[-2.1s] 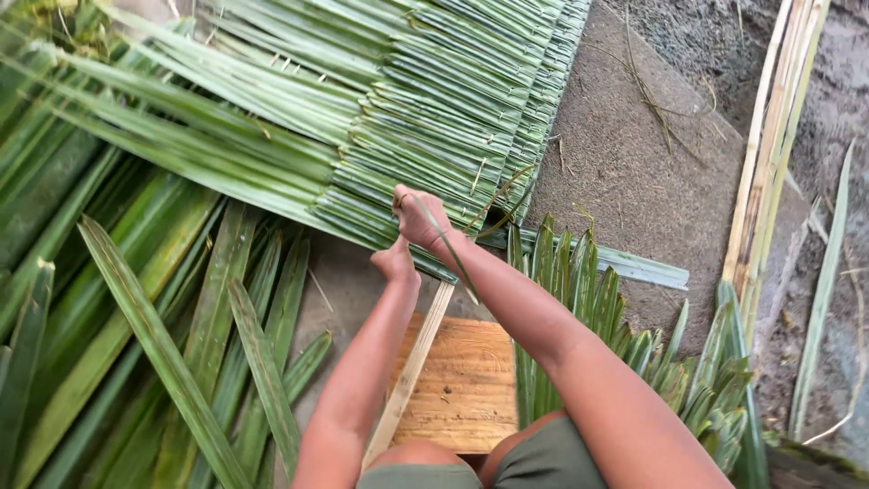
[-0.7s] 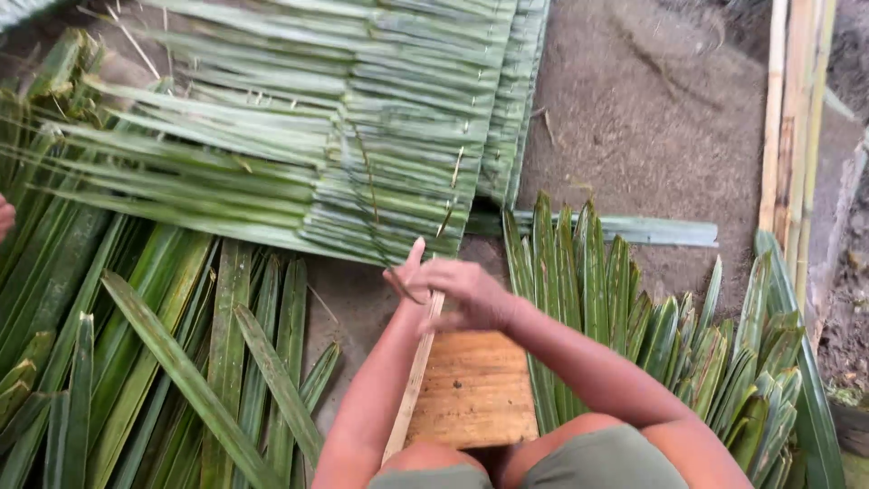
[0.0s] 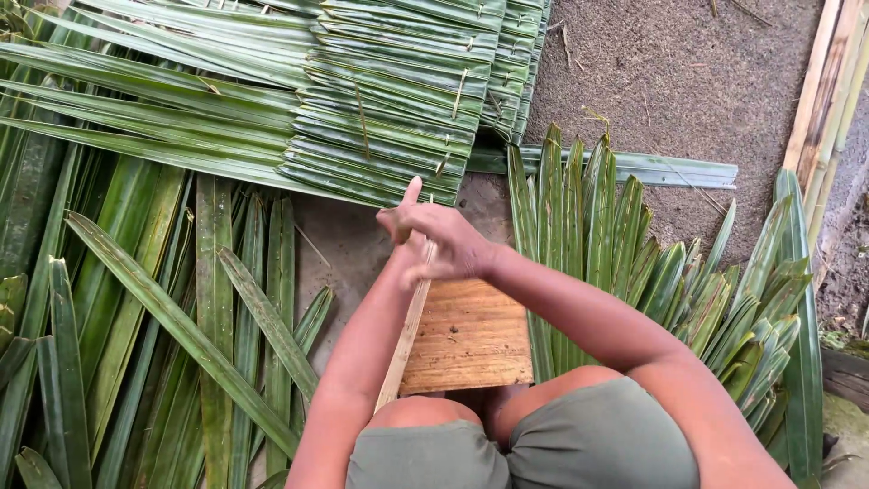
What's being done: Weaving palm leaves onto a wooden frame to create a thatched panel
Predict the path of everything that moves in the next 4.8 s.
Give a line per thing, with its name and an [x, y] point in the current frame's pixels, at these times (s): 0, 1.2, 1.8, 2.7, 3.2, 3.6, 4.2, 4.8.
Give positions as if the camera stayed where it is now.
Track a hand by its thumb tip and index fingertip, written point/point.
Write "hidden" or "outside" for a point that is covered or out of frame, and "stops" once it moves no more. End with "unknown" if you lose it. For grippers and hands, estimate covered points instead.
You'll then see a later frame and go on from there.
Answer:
long thin stitching strip: [414, 224] [403, 217] [391, 262] [252, 255] stops
pair of long green palm leaves: hidden hidden hidden [571, 248] [569, 245] [569, 248] [542, 255] [546, 273]
left hand: [410, 185]/[401, 216] [398, 241]/[387, 222] [396, 193]/[442, 219] [370, 216]/[389, 227] [464, 256]/[470, 264] [524, 280]/[518, 275] [538, 257]/[519, 246] [534, 231]/[529, 221]
right hand: [399, 291]/[391, 244] [383, 259]/[378, 238] [419, 308]/[417, 239] [574, 295]/[593, 291] [566, 301]/[576, 306] [560, 299]/[578, 293] [523, 315]/[559, 280] [570, 296]/[563, 290]

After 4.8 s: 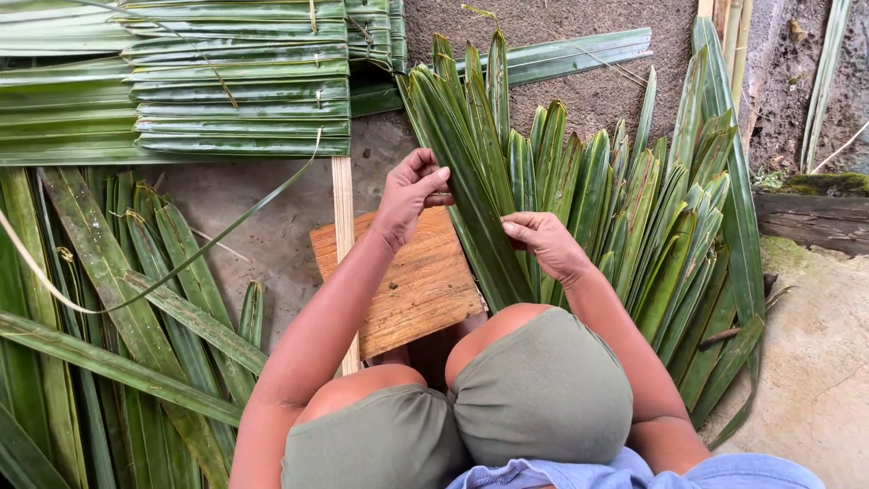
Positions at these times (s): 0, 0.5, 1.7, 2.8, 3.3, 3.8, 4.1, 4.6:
pair of long green palm leaves: [475, 211] [474, 209] [353, 233] [339, 239] [337, 238] [364, 188] stops
left hand: [447, 170]/[440, 161] [467, 184]/[460, 182] [288, 224]/[283, 231] [292, 226]/[287, 229] [288, 224]/[278, 228] [260, 184]/[256, 195] stops
right hand: [509, 226]/[501, 222] [487, 223]/[494, 222] [358, 223]/[355, 219] [362, 237]/[359, 233] [359, 236]/[360, 228] [362, 192]/[364, 181] stops

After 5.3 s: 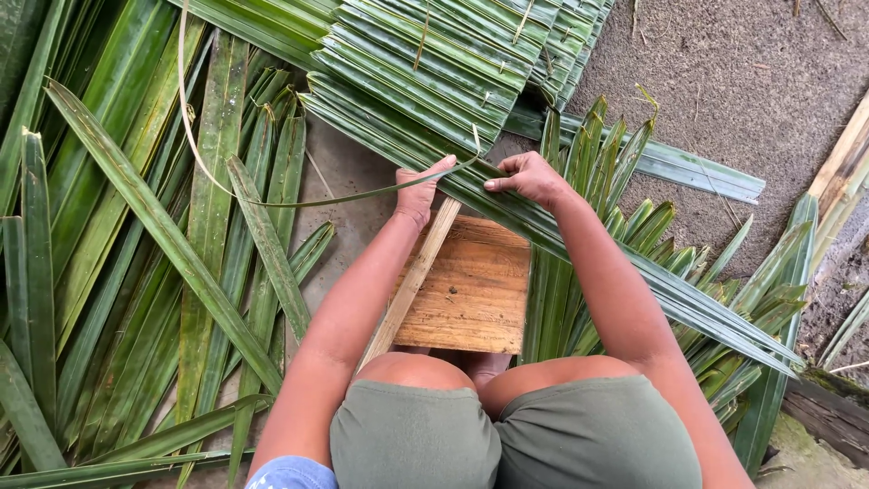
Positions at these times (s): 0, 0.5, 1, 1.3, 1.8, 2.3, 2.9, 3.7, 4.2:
pair of long green palm leaves: [482, 194] [478, 188] [481, 190] [478, 190] [483, 186] [468, 184] [447, 172] [379, 129] [376, 129]
left hand: [463, 162]/[442, 153] [463, 160]/[442, 154] [462, 160]/[442, 155] [460, 163]/[442, 158] [464, 163]/[445, 158] [463, 163]/[447, 161] [432, 151]/[457, 175] [296, 105]/[298, 107] [402, 136]/[398, 137]
right hand: [485, 190]/[490, 181] [485, 187]/[490, 174] [484, 187]/[492, 175] [490, 188]/[500, 173] [494, 193]/[507, 184] [464, 167]/[476, 172] [458, 163]/[467, 158] stops

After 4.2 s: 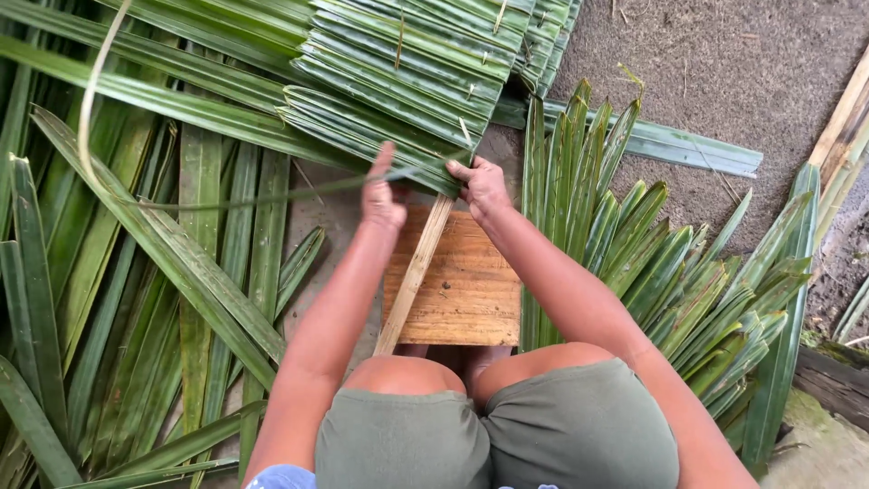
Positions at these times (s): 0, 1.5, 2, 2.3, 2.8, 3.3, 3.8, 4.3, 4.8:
thatched palm panel on a wooden slat: [410, 58] [410, 58] [410, 58] [410, 58] [410, 58] [410, 58] [410, 58] [412, 77] [409, 80]
pair of long green palm leaves: [360, 139] [358, 153] [356, 171] [356, 175] [361, 150] [364, 145] [361, 139] stops
left hand: [385, 144]/[383, 144] [428, 152]/[407, 162] [419, 167]/[396, 163] [417, 172]/[397, 167] [424, 152]/[401, 149] [428, 142]/[407, 144] [424, 141]/[410, 162] [437, 132]/[421, 166] [434, 126]/[416, 135]
right hand: [447, 162]/[453, 158] [455, 214]/[469, 205] [460, 213]/[468, 197] [464, 212]/[469, 203] [464, 202]/[471, 194] [467, 196]/[473, 189] [473, 185]/[478, 176] [457, 144]/[461, 139] [450, 142]/[458, 138]

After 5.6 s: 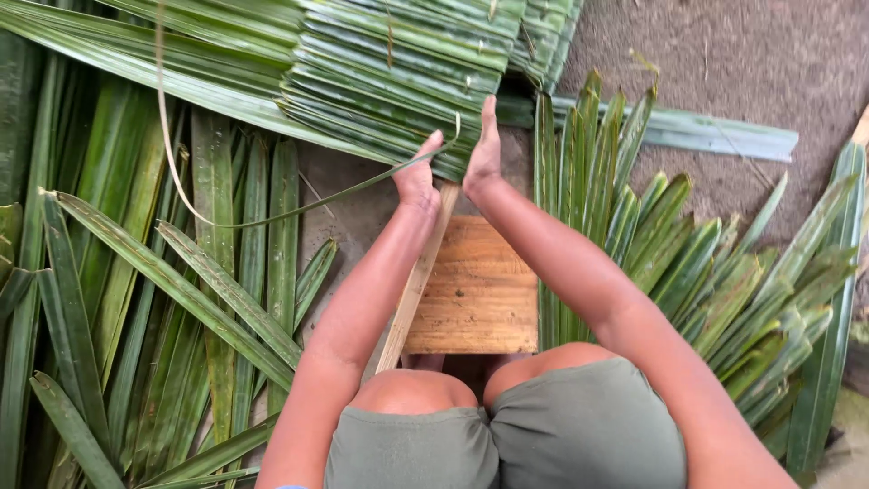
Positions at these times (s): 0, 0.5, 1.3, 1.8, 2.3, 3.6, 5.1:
long thin stitching strip: [234, 225] [234, 225] [234, 225] [234, 225] [190, 149] [333, 232] [240, 231]
left hand: [449, 123]/[423, 132] [438, 137]/[430, 142] [431, 144]/[420, 156] [432, 139]/[423, 153] [429, 140]/[420, 148] [437, 132]/[425, 147] [451, 121]/[425, 137]
right hand: [494, 86]/[477, 92] [450, 139]/[457, 136] [472, 85]/[470, 62] [388, 63]/[390, 58] [492, 63]/[490, 61] [440, 132]/[444, 131] [467, 156]/[467, 165]

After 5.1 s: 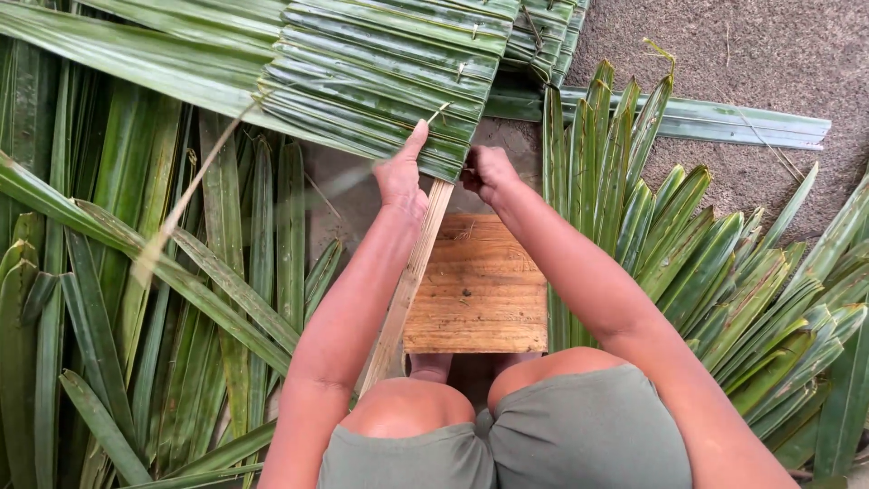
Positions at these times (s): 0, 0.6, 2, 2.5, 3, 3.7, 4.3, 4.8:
thatched palm panel on a wooden slat: [383, 79] [383, 81] [384, 78] [395, 35] [377, 71] [401, 38] [387, 19] [367, 28]
long thin stitching strip: [231, 238] [258, 275] [237, 225] [413, 249] [266, 198] [441, 96] [430, 148] [421, 127]
left hand: [438, 114]/[415, 132] [432, 125]/[416, 136] [423, 134]/[405, 141] [419, 131]/[415, 151] [385, 121]/[389, 136] [389, 106]/[383, 125] [401, 115]/[409, 131] [429, 136]/[425, 160]
right hand: [461, 149]/[461, 158] [456, 147]/[457, 156] [416, 167]/[418, 161] [545, 203]/[521, 213] [200, 35]/[175, 10] [365, 99]/[367, 92] [408, 156]/[391, 145] [441, 171]/[433, 172]

